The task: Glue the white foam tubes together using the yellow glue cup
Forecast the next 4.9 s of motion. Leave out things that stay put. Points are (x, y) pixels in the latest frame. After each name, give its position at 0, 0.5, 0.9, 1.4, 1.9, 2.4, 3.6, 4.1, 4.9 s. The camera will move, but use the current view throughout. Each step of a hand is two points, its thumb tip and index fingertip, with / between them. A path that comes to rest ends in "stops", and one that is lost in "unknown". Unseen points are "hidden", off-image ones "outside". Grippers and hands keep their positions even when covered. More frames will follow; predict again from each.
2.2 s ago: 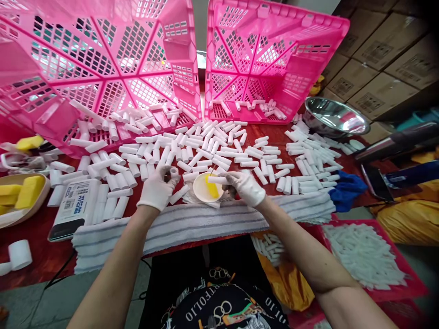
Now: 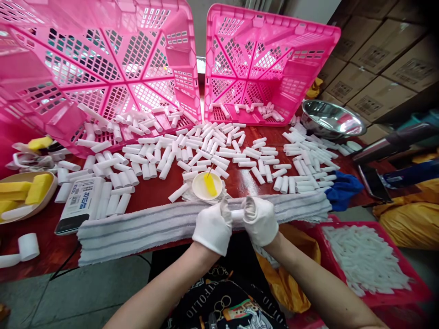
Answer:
white foam tube: (179, 193) (179, 193) (194, 186) (212, 178) (216, 186) (216, 191) (258, 224) hidden hidden
white foam tube: hidden hidden hidden (158, 174) (181, 188) (183, 189) (247, 226) hidden hidden
white foam tube: hidden hidden hidden (169, 169) (169, 169) (169, 169) (169, 169) (168, 169) (218, 174)
left hand: (228, 203)/(231, 214) (172, 173)/(162, 167) (164, 175)/(158, 174) (160, 173)/(158, 175) (188, 186)/(185, 182) (190, 189)/(186, 184) (239, 212)/(237, 216) (132, 188)/(130, 180) (175, 174)/(172, 169)

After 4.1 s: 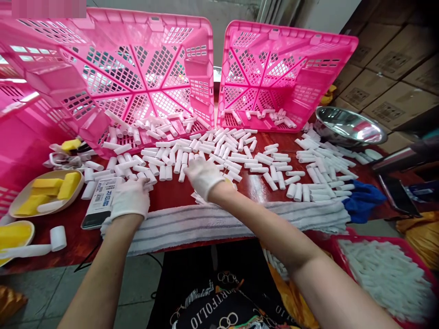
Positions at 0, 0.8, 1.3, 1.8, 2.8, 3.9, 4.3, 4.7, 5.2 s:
white foam tube: (183, 172) (231, 178) (224, 181) (225, 189) (233, 198) hidden hidden hidden hidden
white foam tube: hidden (185, 177) (196, 187) (198, 186) (215, 199) hidden hidden hidden hidden
white foam tube: hidden hidden hidden hidden hidden hidden (270, 182) (227, 182) (225, 189)
left hand: (150, 189)/(148, 182) (190, 177)/(187, 173) (203, 187)/(193, 184) (204, 186)/(200, 182) (224, 201)/(217, 195) (206, 175)/(202, 168) unknown
right hand: (197, 176)/(193, 174) (237, 177)/(233, 176) (232, 179)/(229, 177) (230, 189)/(229, 187) (243, 189)/(239, 192) unknown

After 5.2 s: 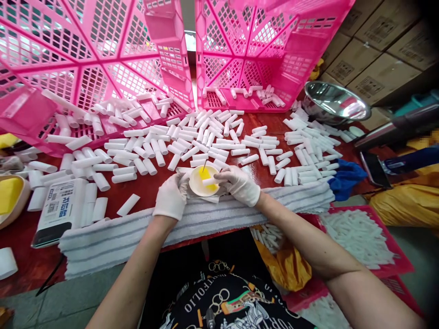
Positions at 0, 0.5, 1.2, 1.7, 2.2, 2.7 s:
white foam tube: (210, 181) (214, 185) (227, 191) (225, 204) (235, 210) (312, 241)
white foam tube: (185, 178) (184, 180) (208, 199) (215, 207) (226, 213) (294, 242)
left hand: (188, 178)/(185, 174) (187, 180)/(184, 174) (215, 203)/(210, 193) (208, 192)/(214, 205) (221, 193)/(227, 206) (233, 217)/(231, 219)
right hand: (217, 181)/(215, 178) (219, 186)/(217, 179) (231, 178)/(228, 186) (232, 192)/(232, 199) (245, 197)/(241, 205) (314, 226)/(318, 240)

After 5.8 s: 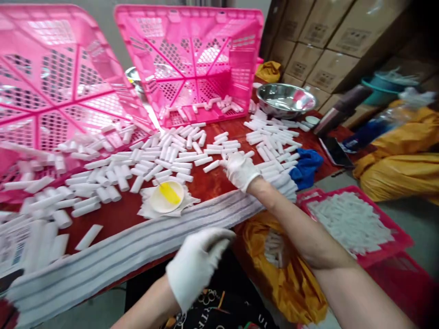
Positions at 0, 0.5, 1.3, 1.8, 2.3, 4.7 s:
white foam tube: hidden (173, 191) (173, 194) (179, 201) (171, 201) hidden
white foam tube: (89, 238) (109, 227) (139, 211) (138, 206) (149, 211) hidden
left hand: (229, 241)/(234, 237) (99, 230)/(95, 222) (144, 211)/(138, 210) (145, 206)/(146, 201) (156, 213)/(160, 202) (118, 212)/(115, 209)

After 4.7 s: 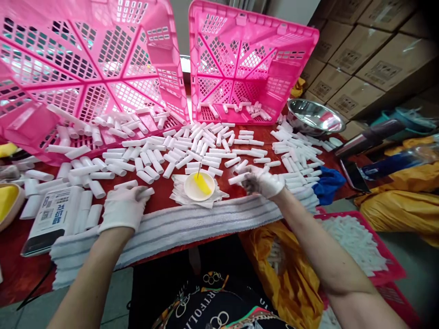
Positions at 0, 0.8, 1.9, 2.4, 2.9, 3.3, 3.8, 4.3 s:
white foam tube: (239, 178) hidden (217, 194) (223, 211) hidden hidden hidden hidden
white foam tube: (146, 193) (170, 193) (200, 201) (215, 213) hidden hidden hidden hidden
white foam tube: hidden (256, 169) (256, 169) (256, 169) (246, 172) (240, 173) (204, 181) (206, 184)
white foam tube: (126, 186) (126, 186) (126, 186) (126, 186) (128, 181) (119, 183) (123, 190) (145, 189)
left hand: (153, 193)/(147, 189) (182, 192)/(176, 186) (202, 204)/(202, 200) (211, 201)/(215, 210) (134, 187)/(131, 177) (126, 192)/(133, 180) (130, 193)/(129, 185) (152, 186)/(149, 185)

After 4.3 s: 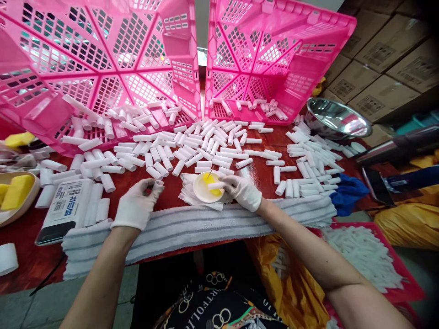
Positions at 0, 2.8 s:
left hand: (163, 184)/(159, 182) (181, 184)/(183, 170)
right hand: (223, 187)/(220, 180) (216, 138)/(216, 133)

